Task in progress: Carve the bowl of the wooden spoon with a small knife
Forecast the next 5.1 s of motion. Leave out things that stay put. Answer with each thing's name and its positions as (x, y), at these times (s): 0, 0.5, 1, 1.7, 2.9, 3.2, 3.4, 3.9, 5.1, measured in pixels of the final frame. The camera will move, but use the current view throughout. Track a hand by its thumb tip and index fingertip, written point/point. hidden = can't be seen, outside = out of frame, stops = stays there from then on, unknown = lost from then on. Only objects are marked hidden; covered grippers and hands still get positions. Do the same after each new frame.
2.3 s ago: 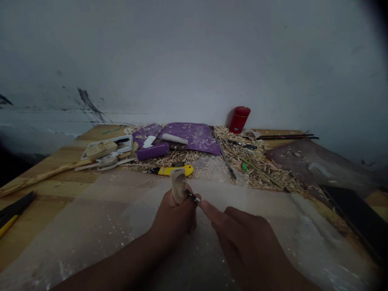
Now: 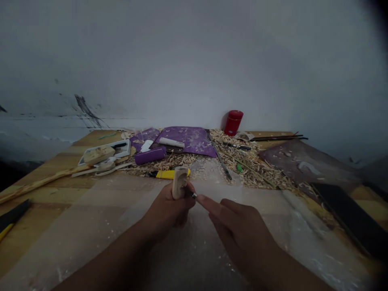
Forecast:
small carving knife: (198, 198) (198, 208) (193, 206) (191, 203) (202, 188) (197, 199) (197, 202) (197, 206) (197, 208)
left hand: (195, 199)/(192, 194) (190, 211)/(190, 203) (191, 207)/(189, 202) (190, 206)/(187, 199) (191, 190)/(188, 186) (191, 198)/(189, 194) (192, 205)/(190, 197) (190, 211)/(188, 201) (191, 214)/(187, 204)
right hand: (216, 217)/(199, 198) (223, 230)/(201, 209) (214, 230)/(197, 209) (209, 226)/(193, 205) (218, 212)/(204, 189) (216, 221)/(199, 199) (219, 224)/(199, 202) (218, 231)/(200, 208) (222, 232)/(200, 211)

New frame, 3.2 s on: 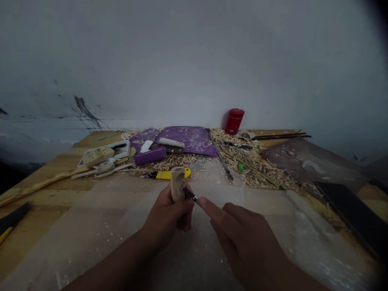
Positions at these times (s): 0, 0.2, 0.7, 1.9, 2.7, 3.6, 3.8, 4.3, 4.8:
wooden spoon: (178, 191) (179, 193) (180, 195) (179, 198) (180, 197) (178, 197) (176, 195) (179, 198) (184, 198)
small carving knife: (198, 201) (198, 204) (197, 208) (197, 210) (195, 203) (194, 212) (192, 211) (194, 207) (200, 214)
left hand: (192, 200)/(189, 196) (193, 207)/(190, 199) (191, 213)/(188, 203) (191, 216)/(188, 206) (197, 212)/(190, 209) (193, 215)/(187, 205) (193, 213)/(186, 203) (198, 217)/(189, 208) (193, 224)/(190, 210)
right hand: (218, 224)/(200, 201) (221, 228)/(200, 204) (220, 234)/(201, 210) (225, 235)/(201, 214) (212, 226)/(195, 204) (216, 236)/(199, 214) (213, 235)/(196, 213) (212, 228)/(196, 208) (226, 234)/(202, 216)

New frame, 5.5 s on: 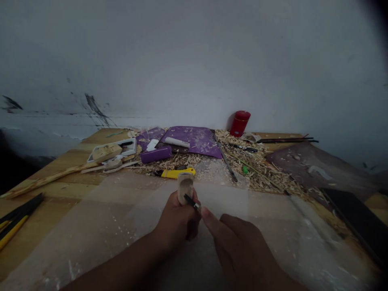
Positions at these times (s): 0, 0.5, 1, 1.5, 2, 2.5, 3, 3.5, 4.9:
left hand: (199, 217)/(193, 203) (200, 226)/(198, 210) (203, 220)/(196, 208) (203, 215)/(194, 205) (200, 211)/(193, 201) (200, 228)/(197, 209) (201, 228)/(197, 210) (201, 223)/(195, 206) (203, 227)/(192, 213)
right hand: (219, 233)/(202, 208) (230, 234)/(208, 213) (224, 236)/(204, 214) (216, 232)/(200, 210) (218, 223)/(204, 204) (223, 236)/(202, 216) (216, 235)/(198, 214) (210, 231)/(196, 212) (209, 240)/(192, 219)

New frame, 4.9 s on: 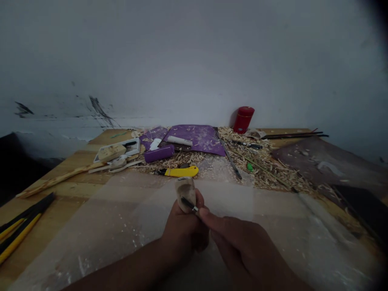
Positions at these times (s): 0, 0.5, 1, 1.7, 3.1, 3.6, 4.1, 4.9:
wooden spoon: (187, 200) (188, 200) (187, 202) (188, 200) (183, 169) (185, 165) (168, 169) (191, 187)
small carving knife: (198, 213) (196, 209) (200, 217) (199, 211) (214, 195) (266, 173) (202, 197) (213, 191)
left hand: (206, 225)/(196, 211) (207, 227)/(199, 213) (205, 232)/(197, 213) (208, 221)/(198, 208) (191, 180)/(189, 175) (193, 175)/(191, 171) (176, 165)/(178, 167) (204, 194)/(201, 187)
right hand: (213, 238)/(195, 217) (213, 237)/(195, 210) (216, 238)/(195, 219) (214, 228)/(196, 206) (211, 199)/(210, 191) (249, 187)/(243, 180) (202, 198)/(198, 191) (228, 207)/(213, 185)

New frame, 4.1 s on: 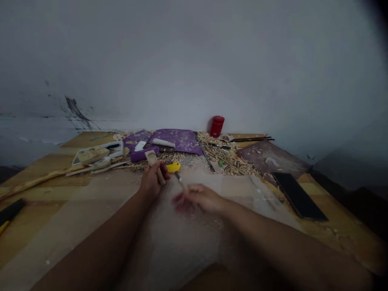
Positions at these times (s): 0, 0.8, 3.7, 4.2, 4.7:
wooden spoon: (155, 167) (175, 178) stops
small carving knife: (184, 187) (191, 179) (189, 183) stops
left hand: (163, 163)/(164, 165) (185, 182)/(182, 178) (179, 186)/(178, 184) stops
right hand: (184, 187)/(181, 183) (202, 189)/(192, 174) (205, 194)/(191, 184) (202, 191)/(191, 184) (199, 193)/(188, 185)

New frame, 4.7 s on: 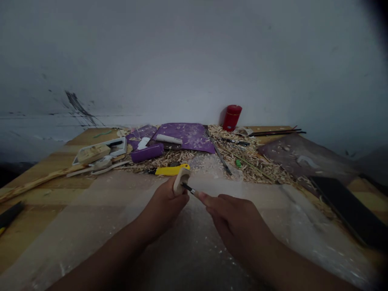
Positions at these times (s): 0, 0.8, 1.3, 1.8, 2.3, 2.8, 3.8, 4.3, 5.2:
wooden spoon: (180, 185) (179, 185) (178, 185) (176, 186) (175, 186) (174, 189) (174, 191) (175, 189) (178, 180)
small carving knife: (197, 195) (195, 193) (192, 196) (189, 198) (193, 193) (190, 200) (190, 202) (197, 194) (204, 185)
right hand: (214, 210)/(197, 196) (217, 211)/(197, 194) (213, 218)/(196, 200) (208, 221)/(192, 201) (213, 213)/(194, 195) (212, 222)/(194, 201) (213, 224)/(192, 201) (214, 212)/(199, 192) (215, 199)/(204, 179)

